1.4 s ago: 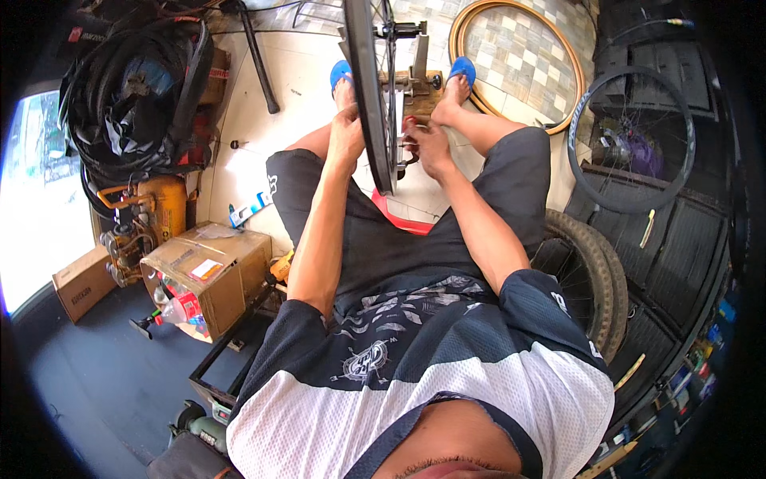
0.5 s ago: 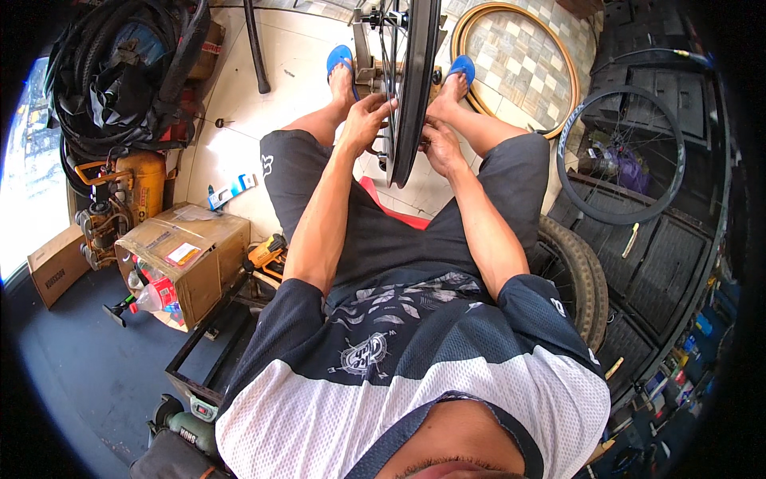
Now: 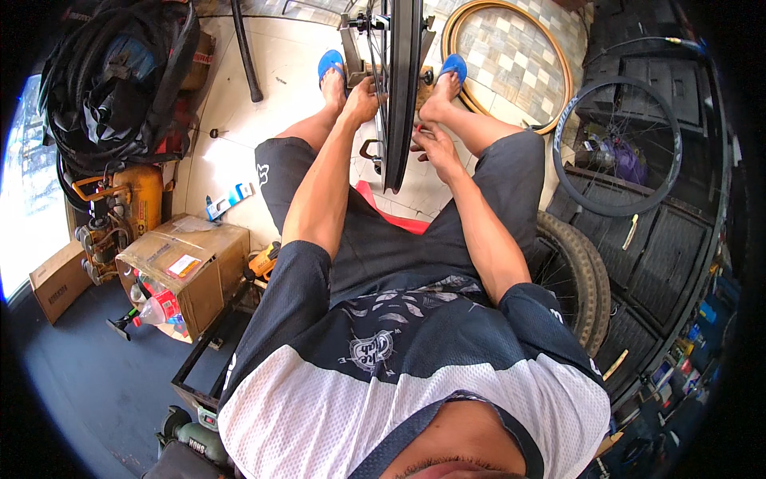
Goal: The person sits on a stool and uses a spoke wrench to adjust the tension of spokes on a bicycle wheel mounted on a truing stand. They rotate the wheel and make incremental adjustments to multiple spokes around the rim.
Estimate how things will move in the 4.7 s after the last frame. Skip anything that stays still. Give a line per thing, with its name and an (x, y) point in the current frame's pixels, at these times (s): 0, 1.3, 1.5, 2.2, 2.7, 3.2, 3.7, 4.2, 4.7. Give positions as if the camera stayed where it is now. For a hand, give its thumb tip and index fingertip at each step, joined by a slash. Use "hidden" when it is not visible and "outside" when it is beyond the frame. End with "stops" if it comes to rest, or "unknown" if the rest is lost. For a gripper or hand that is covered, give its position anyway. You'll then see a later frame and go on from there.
left hand: (385, 96)/(379, 79) (367, 2)/(376, 10) (351, 43)/(357, 47) (378, 81)/(380, 99) (352, 40)/(363, 52) (376, 80)/(382, 103) (336, 31)/(363, 47) (344, 59)/(361, 74) (353, 74)/(364, 89)

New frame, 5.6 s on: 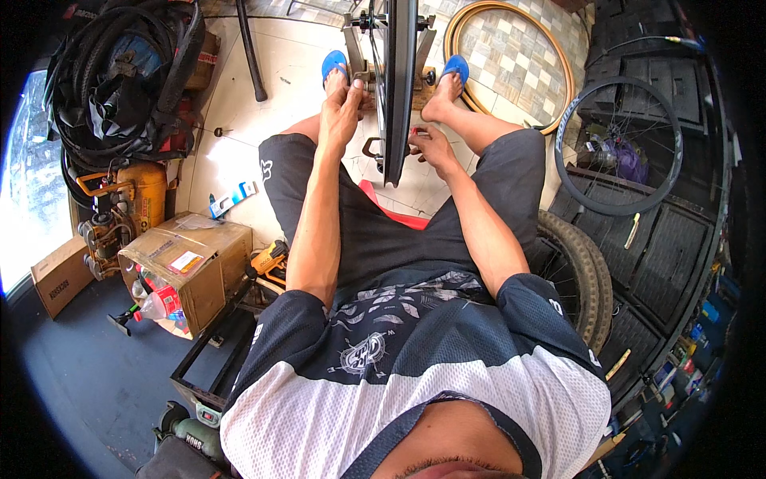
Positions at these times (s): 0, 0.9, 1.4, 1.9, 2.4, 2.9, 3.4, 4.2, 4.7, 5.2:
black bicycle wheel without tire: (399, 66) (398, 66) (398, 65) (399, 65) (396, 59) (390, 29) (392, 27) (403, 17) (387, 16) (387, 16)
left hand: (358, 82)/(367, 99) (358, 83)/(366, 100) (359, 84)/(367, 102) (362, 86)/(367, 105) (362, 89)/(367, 107) (362, 94)/(367, 112) (366, 94)/(370, 110) (347, 63)/(377, 77) (296, 96)/(323, 107) (294, 103)/(318, 114)
right hand: (407, 136)/(411, 131) (407, 136)/(412, 131) (408, 136)/(411, 131) (407, 136)/(411, 132) (408, 137)/(410, 132) (407, 137)/(410, 132) (408, 137)/(411, 132) (439, 80)/(448, 77) (410, 34)/(411, 21) (408, 32)/(410, 21)

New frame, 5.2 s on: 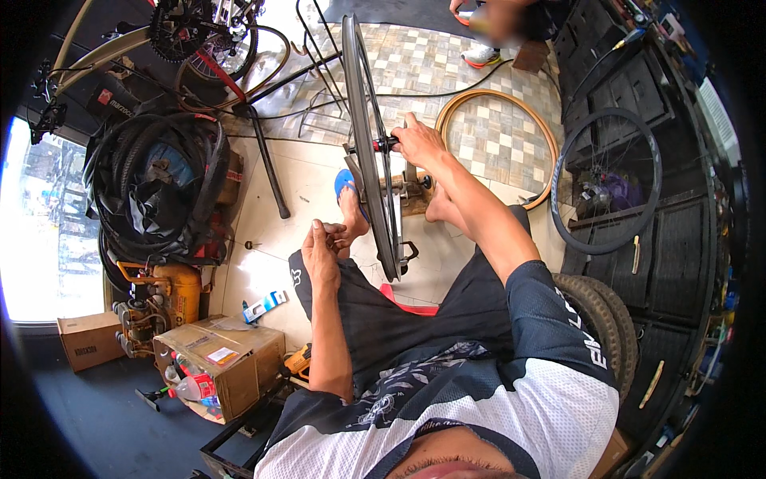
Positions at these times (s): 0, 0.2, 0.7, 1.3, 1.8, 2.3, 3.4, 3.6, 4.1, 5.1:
black bicycle wheel without tire: (371, 145) (371, 145) (371, 145) (371, 145) (371, 145) (371, 145) (371, 145) (371, 154) (386, 163) (391, 164)
left hand: (314, 222)/(334, 230) (314, 222)/(335, 229) (317, 223)/(337, 232) (329, 221)/(346, 232) (332, 220)/(349, 232) (331, 224)/(348, 234) (343, 227)/(360, 233) (358, 223)/(368, 227) (371, 218)/(379, 224) (376, 220)/(384, 228)
right hand: (395, 148)/(396, 138) (396, 149)/(396, 138) (395, 148)/(399, 138) (425, 208)/(421, 198) (411, 166)/(409, 135) (409, 170)/(400, 131) (418, 211)/(410, 182) (429, 239)/(427, 234) (428, 251)/(427, 248) (433, 252)/(432, 249)

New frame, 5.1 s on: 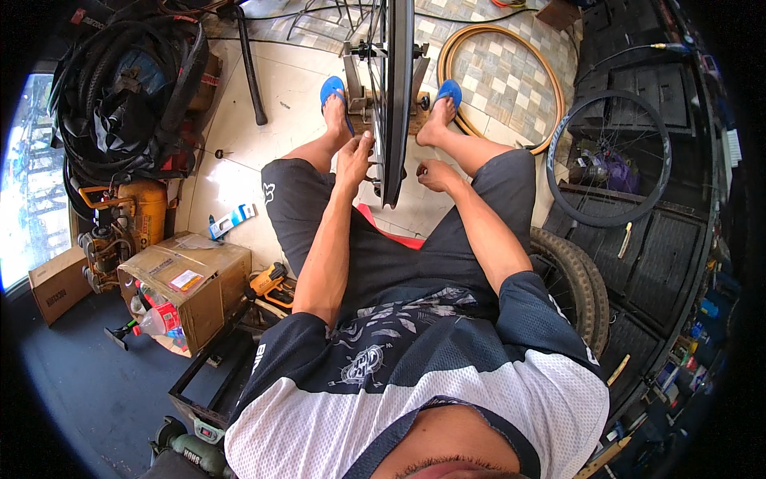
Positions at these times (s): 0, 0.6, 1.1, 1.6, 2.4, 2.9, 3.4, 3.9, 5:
black bicycle wheel without tire: (396, 74) (396, 75) (394, 75) (389, 73) (391, 57) (390, 4) outside outside outside
small red spoke wrench: (420, 169) (420, 169) (420, 168) (419, 168) (472, 180) (455, 173) (429, 153) hidden hidden
left hand: (368, 134)/(374, 144) (368, 134)/(373, 144) (368, 134)/(373, 145) (361, 132)/(367, 136) (405, 44)/(373, 14) (402, 54)/(370, 33) (398, 69)/(376, 55) (340, 101)/(334, 93) (356, 103)/(350, 101)
right hand: (422, 179)/(420, 176) (422, 179)/(421, 175) (421, 179)/(420, 175) (420, 177)/(419, 174) (475, 183)/(472, 171) (454, 180)/(450, 169) (429, 160)/(427, 158) (416, 154)/(419, 149) (374, 144)/(376, 144)

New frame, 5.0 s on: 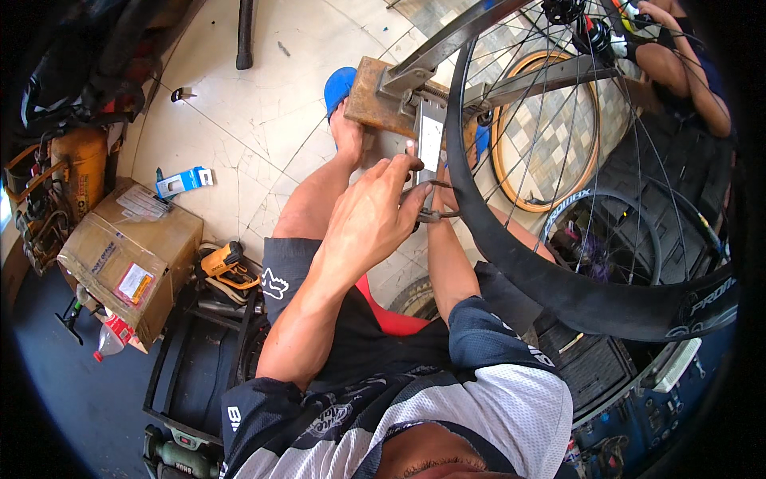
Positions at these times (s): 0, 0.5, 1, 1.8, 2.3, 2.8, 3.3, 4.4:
left hand: (423, 189)/(410, 168) (420, 186)/(409, 168) (421, 183)/(410, 167) (430, 171)/(418, 157) (425, 169)/(414, 151) (424, 166)/(412, 150) (422, 169)/(408, 157) (432, 156)/(418, 142)
right hand: (388, 149)/(389, 146) (400, 156)/(399, 155) (396, 156)/(395, 156) (414, 201)/(414, 205) (425, 191)/(419, 198) (437, 168)/(437, 171) (415, 151)/(420, 151) (462, 151)/(469, 145)

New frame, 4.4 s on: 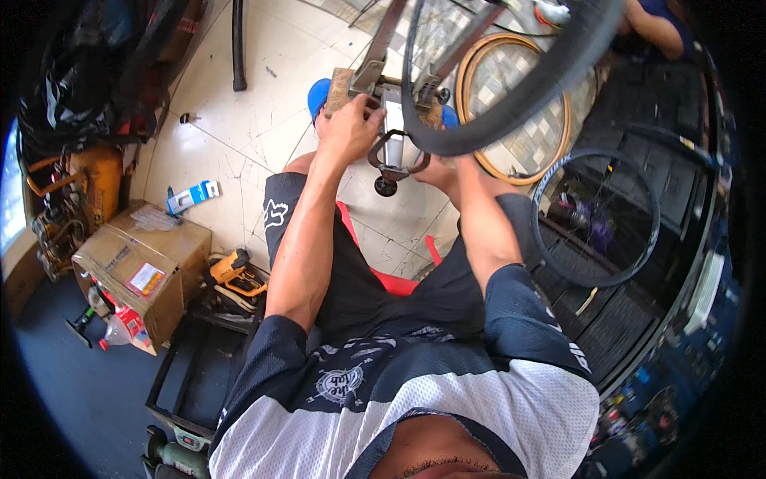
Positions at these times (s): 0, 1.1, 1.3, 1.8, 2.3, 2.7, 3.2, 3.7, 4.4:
black bicycle wheel without tire: (497, 30) outside outside outside outside outside outside outside outside
left hand: (383, 112)/(373, 108) (403, 57)/(399, 76) (424, 35)/(409, 57) outside/(385, 8) (383, 53)/(377, 57) (391, 53)/(387, 69) outside (376, 33)/(367, 32) (392, 44)/(375, 46)
right hand: (428, 132)/(434, 127) (452, 122)/(452, 107) (449, 120)/(450, 107) (447, 119)/(446, 104) (446, 118)/(445, 103) (440, 112)/(440, 102) stops

